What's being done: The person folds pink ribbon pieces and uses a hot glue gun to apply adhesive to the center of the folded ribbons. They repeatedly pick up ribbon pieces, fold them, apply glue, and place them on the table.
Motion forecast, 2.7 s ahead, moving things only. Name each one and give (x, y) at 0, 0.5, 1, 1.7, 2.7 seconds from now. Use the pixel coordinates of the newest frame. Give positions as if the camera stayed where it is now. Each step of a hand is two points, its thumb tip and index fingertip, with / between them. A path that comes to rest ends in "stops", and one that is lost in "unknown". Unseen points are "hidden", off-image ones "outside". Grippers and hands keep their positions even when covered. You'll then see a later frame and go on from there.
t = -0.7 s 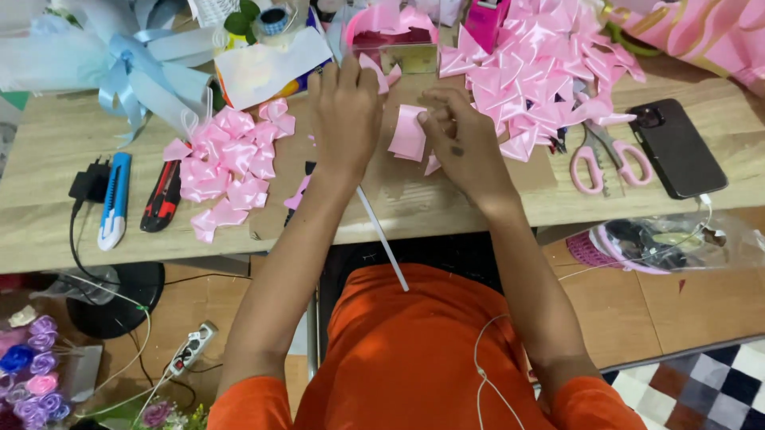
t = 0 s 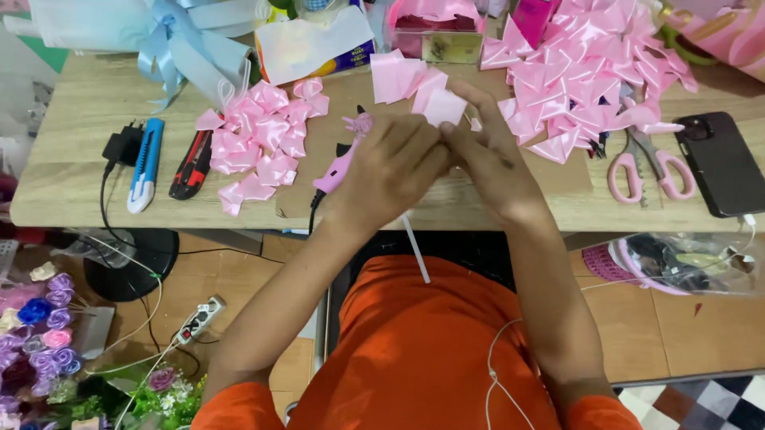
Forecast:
pink hot glue gun: (345, 161) (368, 151) (387, 203) (377, 206) (345, 161)
pink ribbon piece: (445, 109) (471, 128) (453, 170) (462, 157) (453, 151)
left hand: (453, 144)/(435, 156) (354, 168)/(348, 135) (400, 213)/(397, 198) (383, 218)/(378, 211) (443, 185)/(445, 174)
right hand: (446, 128)/(451, 85) (473, 144)/(497, 137) (467, 183)/(459, 133) (473, 180)/(473, 120) (487, 176)/(473, 120)

